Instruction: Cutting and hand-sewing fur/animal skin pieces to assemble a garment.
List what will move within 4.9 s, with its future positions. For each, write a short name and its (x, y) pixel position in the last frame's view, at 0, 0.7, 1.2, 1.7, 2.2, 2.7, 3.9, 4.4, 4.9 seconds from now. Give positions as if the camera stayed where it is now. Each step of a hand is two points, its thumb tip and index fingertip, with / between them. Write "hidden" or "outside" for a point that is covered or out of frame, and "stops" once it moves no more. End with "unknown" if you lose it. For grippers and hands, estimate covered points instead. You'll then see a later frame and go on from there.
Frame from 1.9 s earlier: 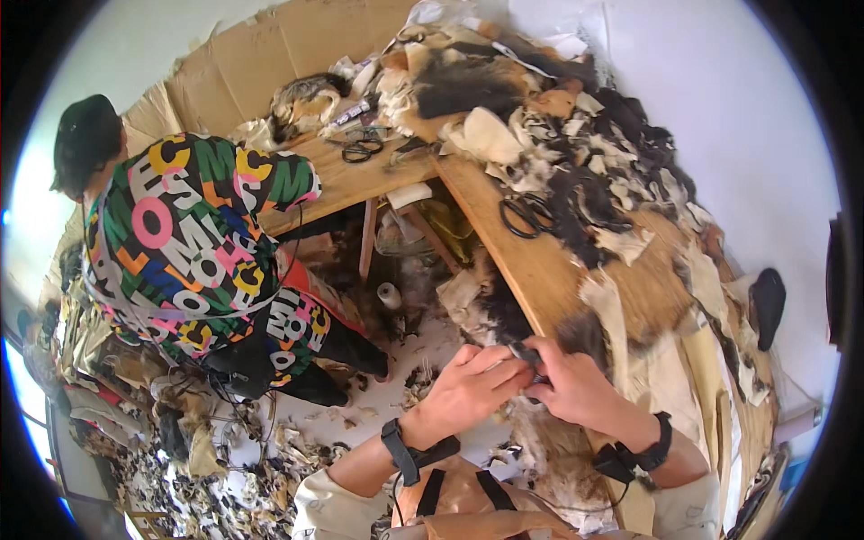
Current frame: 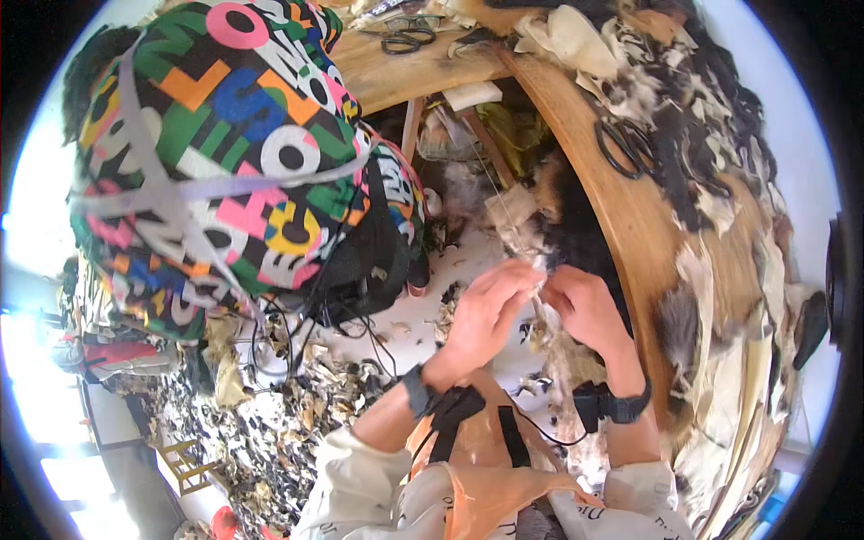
white thread with needle: (543, 275) (591, 430) (617, 459) (560, 338) (657, 423) (674, 431) (675, 440) (686, 437) (682, 467)
left hand: (526, 292)/(533, 281) (500, 382)/(504, 378) (597, 470)/(603, 466) (569, 379)/(576, 374) (650, 433)/(656, 426) (677, 418)/(672, 426) (676, 450)/(674, 442) (685, 432)/(670, 432) (682, 462)/(693, 453)
right hand: (551, 290)/(552, 291) (738, 473)/(761, 451) (588, 478)/(588, 461) (614, 452)/(616, 443) (638, 439)/(629, 431) (673, 456)/(661, 449) (662, 446)/(664, 440) (683, 445)/(688, 439) (686, 471)/(697, 470)

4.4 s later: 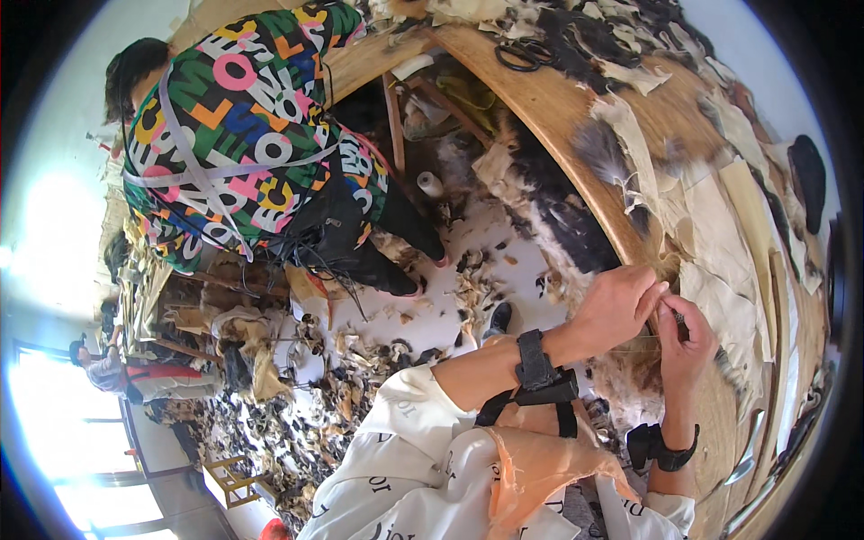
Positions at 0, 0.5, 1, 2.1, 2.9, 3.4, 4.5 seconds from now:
white thread with needle: (666, 294) (668, 325) (687, 343) (680, 344) (681, 342) (672, 311) (693, 341)
left hand: (660, 287)/(642, 290) (668, 322)/(682, 312) (683, 345)/(698, 331) (674, 344)/(691, 337) (671, 343)/(688, 339) (648, 301)/(654, 299) (681, 350)/(686, 340)
right hand: (667, 306)/(669, 297) (677, 331)/(687, 323) (691, 350)/(706, 342) stops

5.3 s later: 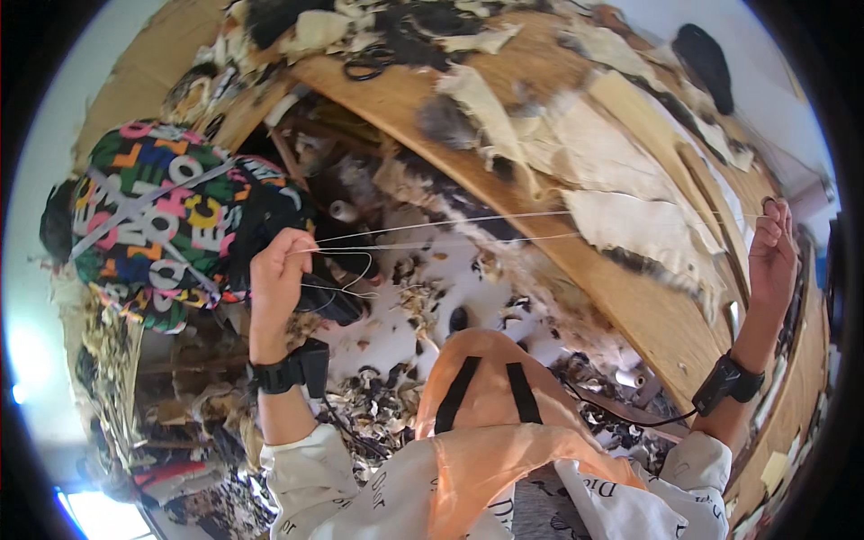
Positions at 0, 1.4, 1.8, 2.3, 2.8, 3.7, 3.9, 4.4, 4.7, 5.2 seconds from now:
white thread with needle: (520, 227) (615, 286) (634, 308) (655, 334) (666, 333) (659, 305) (661, 310) (667, 308) (667, 305) (666, 300)
triangular fur-edged hide piece: (637, 232) (637, 232) (637, 232) (633, 246) (631, 242) (624, 248) (625, 249) (624, 247) (628, 244) (632, 238)
left hand: (305, 243)/(315, 247) (405, 230)/(416, 215) (400, 145)/(399, 141) (591, 208)/(581, 209) (583, 201)/(580, 191) (592, 216)/(592, 198) (590, 220)/(595, 200) (590, 213)/(593, 198) (598, 210)/(603, 195) (595, 205)/(602, 196)

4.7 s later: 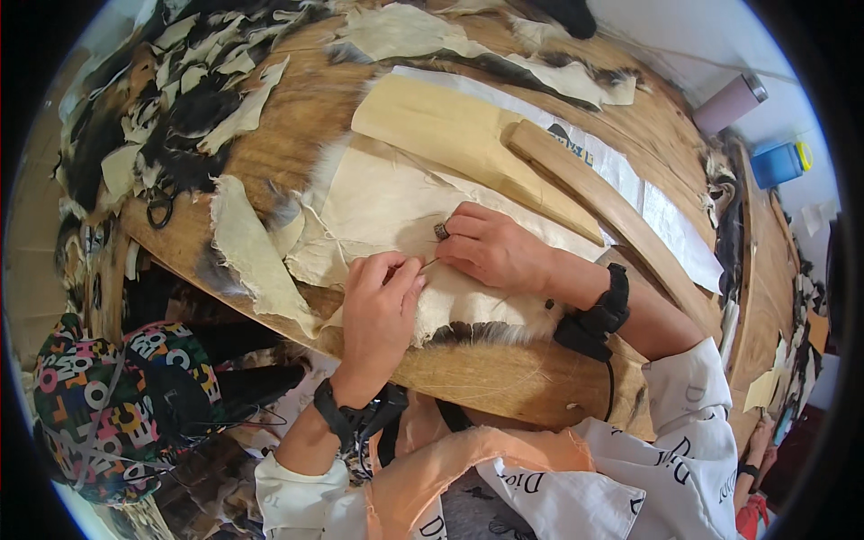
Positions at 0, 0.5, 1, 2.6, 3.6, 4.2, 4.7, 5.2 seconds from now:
white thread with needle: (535, 366) (532, 364) (528, 362) hidden (467, 288) (467, 330) (417, 287) (460, 285)
triangular fur-edged hide piece: (473, 300) (472, 296) (474, 299) (497, 290) (466, 290) (494, 285) (497, 265) (478, 291)
left hand: (419, 282)/(417, 263) (414, 275)/(419, 259) (411, 277)/(420, 264) (415, 274)/(428, 256) (414, 272)/(425, 255) (412, 278)/(424, 257) (427, 297)/(431, 276) (409, 264)/(406, 262)
right hand: (453, 265)/(453, 259) (449, 250)/(444, 242) (444, 246)/(443, 239) unknown

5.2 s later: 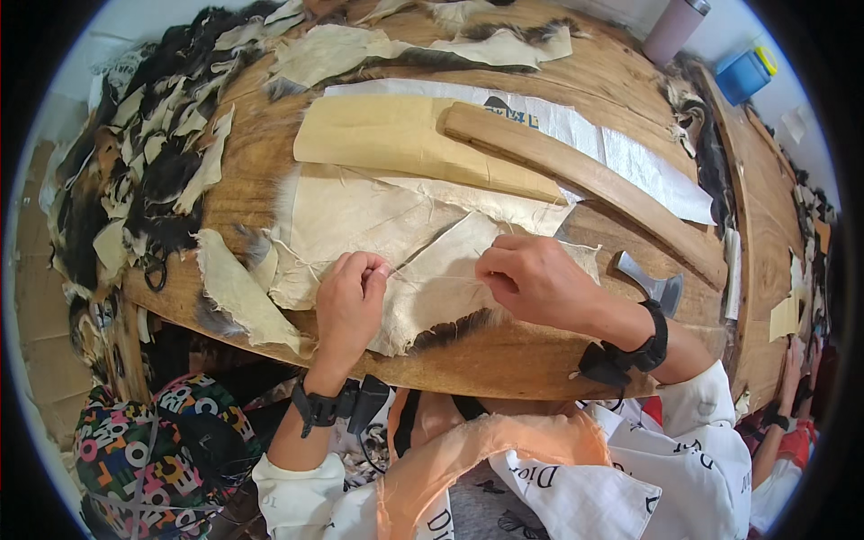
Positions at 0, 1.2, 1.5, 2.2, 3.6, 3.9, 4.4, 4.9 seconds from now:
white thread with needle: (432, 279) (508, 329) (530, 318) hidden hidden hidden hidden hidden
triangular fur-edged hide piece: (452, 281) (466, 273) (480, 272) (479, 276) (479, 276) (479, 276) (479, 276) (515, 298)
long wooden slat: (594, 175) (594, 175) (594, 175) (594, 175) (588, 190) (617, 172) (627, 175) (627, 175)
white and yellow woven template sheet: (402, 135) (402, 135) (402, 135) (402, 135) (425, 148) (443, 145) (460, 196) (458, 195)
shiny silver fan-shaped knife: (652, 283) (652, 283) (652, 283) (652, 283) (652, 283) (652, 283) (636, 273) (652, 287)
left hand: (382, 271)/(379, 269) (373, 269)/(370, 266) (416, 286)/(417, 280) (401, 247)/(401, 254) (405, 130)/(388, 108) (412, 93)/(391, 103) (462, 279)/(462, 235) (464, 293)/(487, 260)
right hand: (493, 283)/(486, 279) (585, 362)/(572, 364) (593, 334)/(579, 337) (743, 260)/(740, 260) (631, 227)/(626, 192) (650, 212)/(641, 183) (638, 290)/(650, 264) (556, 318)/(560, 310)

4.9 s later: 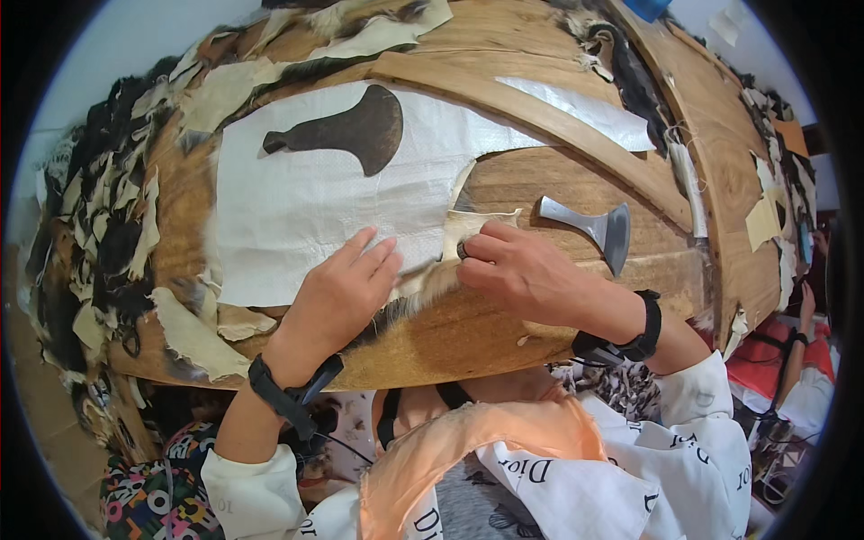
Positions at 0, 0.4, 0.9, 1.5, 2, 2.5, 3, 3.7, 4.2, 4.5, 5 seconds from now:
triangular fur-edged hide piece: (439, 277) (398, 285) (413, 286) (427, 275) (446, 269) (457, 246) (457, 246) (449, 267) (444, 270) (446, 273) (446, 264)
shiny silver fan-shaped knife: (594, 227) (594, 227) (594, 227) (594, 227) (594, 227) (568, 215) (597, 212) (382, 211) (397, 217) (395, 211) (398, 218)
left hand: (387, 284)/(398, 246) (381, 248)/(393, 217) (383, 255)/(397, 220) (384, 263)/(396, 245) (384, 264)/(390, 240) (396, 282)/(405, 233) (393, 273)/(408, 216) (420, 220)/(418, 226) (432, 231)/(428, 232) (434, 218)/(424, 224) (431, 223)/(422, 239)
right hand: (485, 286)/(486, 277) (452, 296)/(446, 283) (469, 291)/(466, 282) (485, 283)/(478, 270) (480, 276)/(480, 264) (568, 225)/(575, 201) (583, 223)/(590, 208) (463, 217)/(468, 209) (462, 219)/(465, 214) (460, 221)/(465, 217) (472, 231)/(475, 229)

